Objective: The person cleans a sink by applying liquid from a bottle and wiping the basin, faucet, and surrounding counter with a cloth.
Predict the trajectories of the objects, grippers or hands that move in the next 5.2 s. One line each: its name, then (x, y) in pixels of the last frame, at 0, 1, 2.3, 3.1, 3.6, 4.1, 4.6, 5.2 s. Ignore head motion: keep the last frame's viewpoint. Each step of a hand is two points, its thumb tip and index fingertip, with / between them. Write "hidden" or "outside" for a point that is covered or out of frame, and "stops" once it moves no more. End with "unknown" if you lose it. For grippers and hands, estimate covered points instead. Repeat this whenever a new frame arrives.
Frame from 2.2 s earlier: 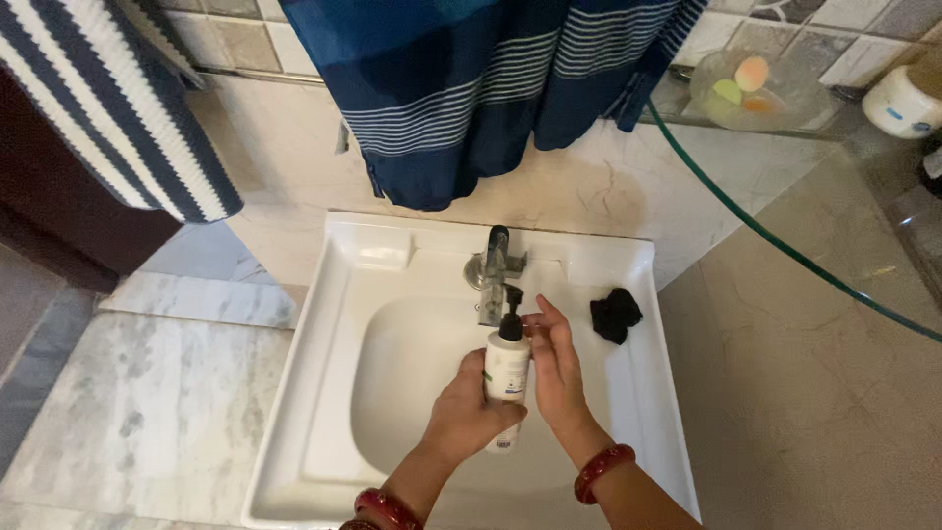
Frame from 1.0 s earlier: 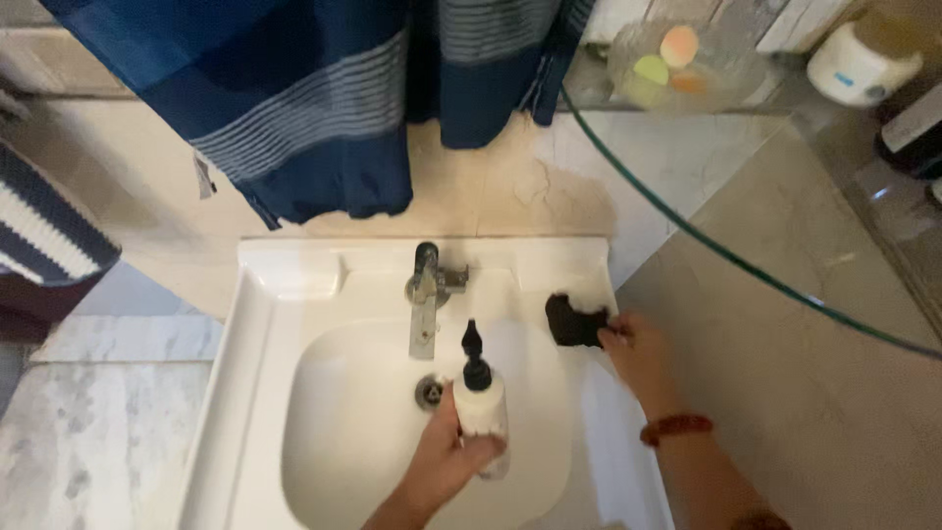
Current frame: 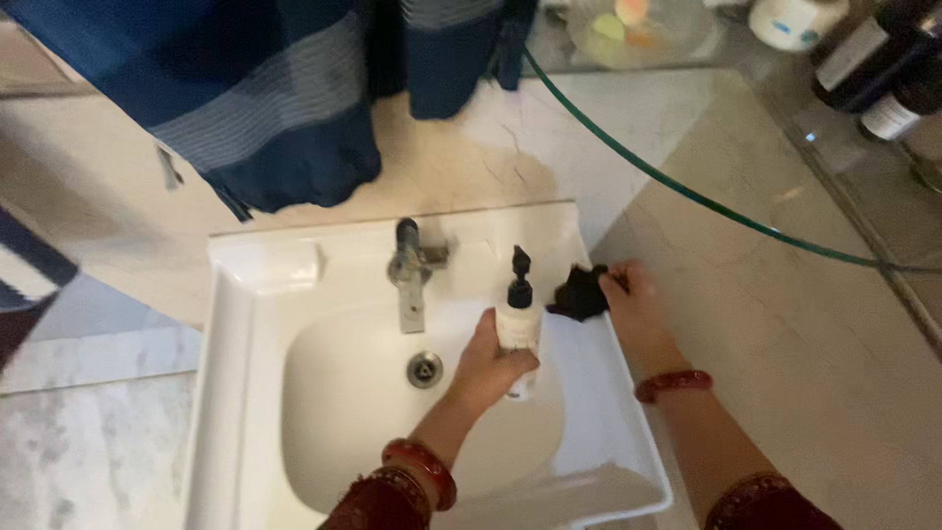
white pump bottle: (518, 331) (539, 320) (474, 313) (334, 334) (352, 336) (356, 342) (378, 362) (473, 355)
black scrub cloth: (583, 290) (588, 282) (575, 262) (400, 317) (401, 330) (426, 324) (443, 320) (421, 336)
black scrub cloth: (577, 299) (584, 292) (554, 310) stops
left hand: (535, 359)/(516, 318) (553, 351)/(543, 311) (492, 337)/(474, 284) (359, 354)/(333, 319) (375, 355)/(341, 317) (376, 360)/(344, 326) (397, 385)/(362, 351) (498, 370)/(473, 340)
right hand: (607, 285)/(613, 289) (606, 263)/(602, 270) (595, 243)/(578, 248) (423, 303)/(414, 294) (422, 322)/(413, 310) (438, 262)/(432, 248) (444, 324)/(441, 313) (460, 316)/(465, 280)

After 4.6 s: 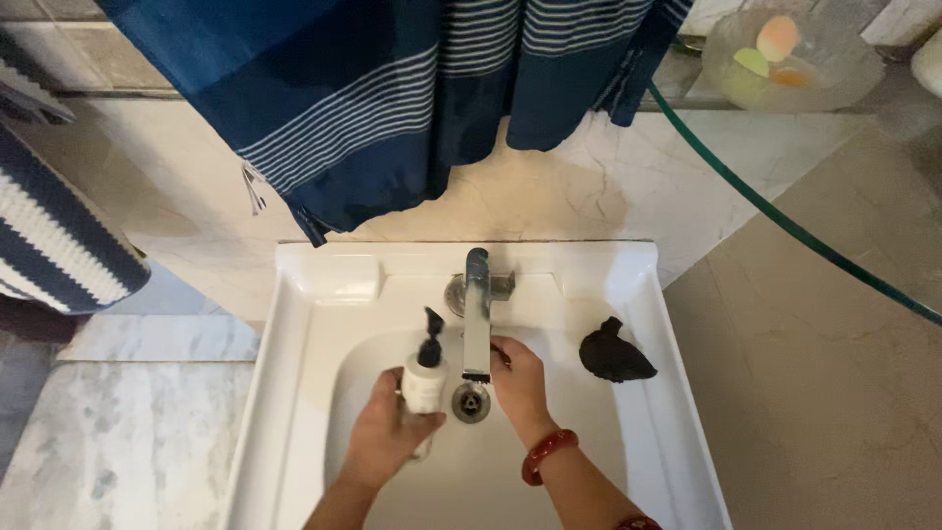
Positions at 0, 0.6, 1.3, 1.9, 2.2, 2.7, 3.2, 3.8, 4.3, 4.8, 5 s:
white pump bottle: (422, 389) (523, 395) (518, 369) (512, 372) (515, 366) (515, 367) (515, 363) (503, 367) (452, 379) (441, 371) (444, 370)
black scrub cloth: (497, 355) (475, 374) stops
left hand: (440, 417)/(407, 375) (550, 417)/(524, 378) (538, 381)/(514, 347) (533, 388)/(526, 377) (538, 373)/(522, 330) (533, 364)/(525, 339) (534, 358)/(530, 342) (525, 374)/(518, 362) (470, 396)/(450, 362) (456, 391)/(440, 354) (457, 391)/(442, 354)
right hand: (492, 354)/(489, 342) (514, 351)/(521, 312) (503, 324)/(504, 301) (497, 331)/(513, 283) (486, 325)/(512, 274) (481, 317)/(509, 273) (483, 308)/(512, 267) (480, 328)/(513, 280) (498, 330)/(495, 289) (495, 351)/(502, 302) (487, 327)/(479, 294)

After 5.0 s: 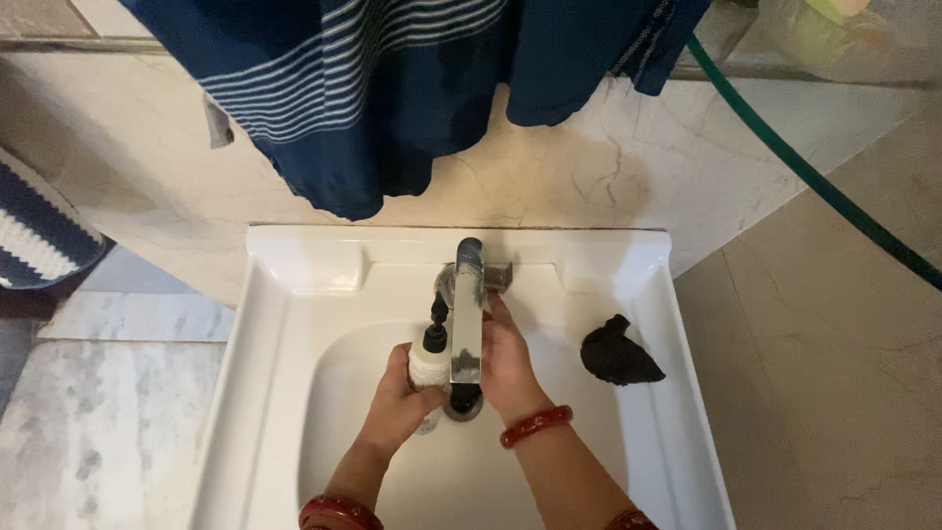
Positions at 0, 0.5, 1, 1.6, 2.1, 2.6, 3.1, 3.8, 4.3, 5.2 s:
white pump bottle: (430, 368) (404, 367) (408, 350) (418, 340) (411, 358) (411, 333) (416, 328) (395, 323) (383, 317) (397, 322)
left hand: (443, 392)/(428, 350) (430, 389)/(412, 353) (419, 364)/(413, 319) (429, 336)/(426, 303) (430, 349)/(419, 315) (428, 331)/(415, 294) (430, 324)/(424, 285) (406, 338)/(401, 305) (398, 331)/(393, 297) (406, 342)/(403, 298)
right hand: (478, 324)/(471, 285) (407, 354)/(423, 322) (390, 318)/(445, 278) (406, 311)/(439, 267) (398, 326)/(427, 277) (399, 306)/(434, 256) (413, 296)/(456, 257) (454, 339)/(460, 285) (434, 350)/(458, 298) (415, 343)/(433, 295)

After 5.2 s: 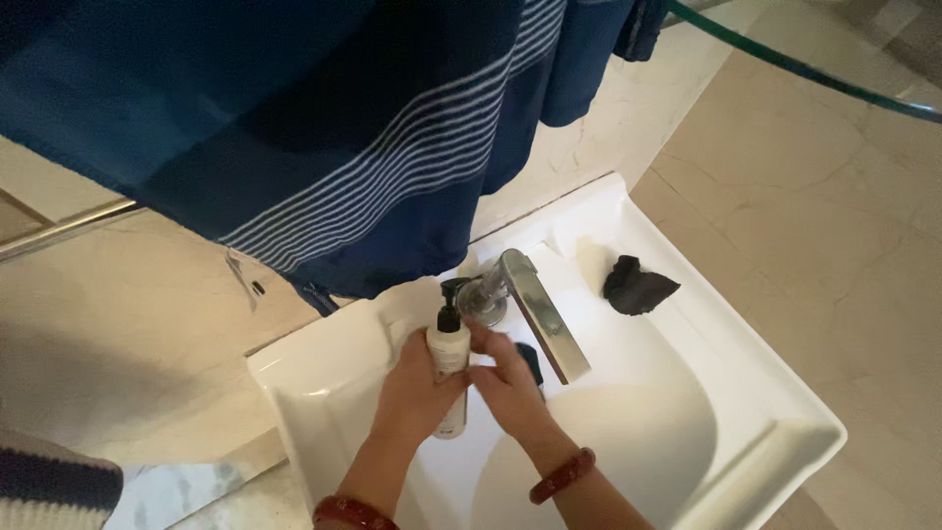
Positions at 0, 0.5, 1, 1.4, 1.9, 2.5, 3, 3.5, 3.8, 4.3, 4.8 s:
white pump bottle: (449, 361) (452, 349) (470, 347) (468, 348) (481, 360) (487, 362) (439, 393) (581, 309) (844, 74) outside outside
black scrub cloth: (637, 287) (637, 287) (637, 287) (637, 287) (637, 287) (637, 287) (637, 287) (637, 287) (637, 287) (637, 287) (664, 273)
left hand: (472, 374)/(438, 337) (425, 282)/(458, 293) (459, 259)/(468, 290) (485, 282)/(482, 272) (481, 276)/(476, 300) (470, 309)/(480, 320) (468, 426)/(436, 380) (741, 442)/(630, 280) outside outside (696, 306)/(685, 273)
right hand: (473, 371)/(467, 317) (442, 390)/(479, 321) (446, 379)/(476, 323) (441, 378)/(473, 324) (461, 396)/(485, 343) (487, 402)/(498, 334) (439, 453)/(492, 352) (632, 399)/(724, 315) outside outside (816, 292)/(817, 256)

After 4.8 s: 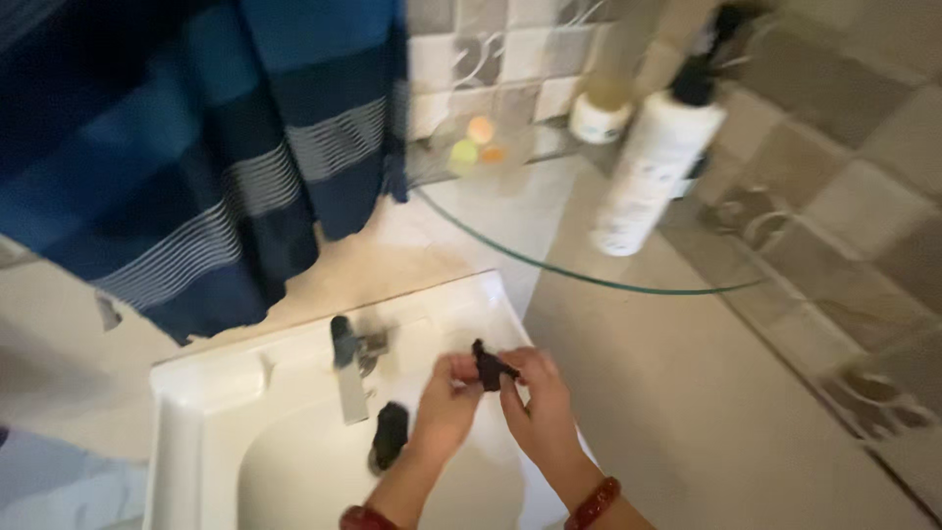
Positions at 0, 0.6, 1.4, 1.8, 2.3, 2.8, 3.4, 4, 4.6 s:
black scrub cloth: (390, 434) (380, 420) (387, 455) (403, 462) (435, 470) (443, 468) (496, 400) (429, 336) (360, 430)
black scrub cloth: (492, 367) (472, 388) (427, 448) (423, 472) (455, 473) (465, 468) (518, 403) (440, 341) (372, 442)
left hand: (475, 389)/(472, 364) (391, 460)/(388, 434) (377, 459)/(381, 459) (343, 470)/(356, 466) (298, 486)/(310, 474) (305, 501)/(319, 489) (411, 476)/(420, 463) (399, 447)/(401, 429) (345, 422)/(365, 423)
right hand: (504, 380)/(504, 356) (472, 396)/(472, 373) (406, 436)/(416, 421) (412, 447)/(413, 435) (436, 520)/(450, 485) (427, 506)/(434, 487) (464, 465)/(503, 404) (422, 368)/(443, 340) (383, 352)/(396, 320)

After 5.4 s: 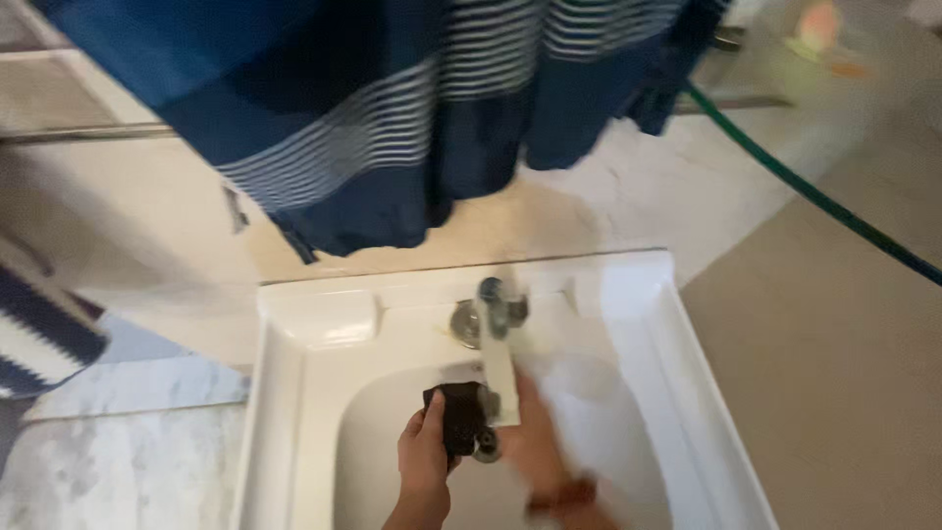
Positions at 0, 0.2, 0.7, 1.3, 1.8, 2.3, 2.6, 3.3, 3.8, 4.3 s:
black scrub cloth: (456, 415) (416, 399) (371, 366) (327, 331) (409, 333) (350, 281) (322, 285) (361, 285) (340, 345) (324, 320)
black scrub cloth: (456, 415) (416, 399) (371, 366) (327, 331) (409, 333) (350, 281) (322, 285) (361, 285) (340, 345) (324, 320)
left hand: (438, 395)/(452, 403) (383, 383)/(417, 376) (303, 417)/(316, 391) (320, 394)/(323, 388) (321, 398)/(326, 391) (321, 397)/(328, 384) (329, 395)/(327, 383) (323, 389)/(327, 355) (316, 374)/(308, 346) (305, 366)/(305, 332)
right hand: (487, 384)/(493, 363) (421, 394)/(430, 360) (354, 389)/(362, 371) (336, 359)/(331, 332) (412, 363)/(404, 344) (348, 305)/(338, 287) (314, 314)/(299, 293) (346, 314)/(329, 282) (333, 371)/(311, 352) (300, 360)/(300, 329)

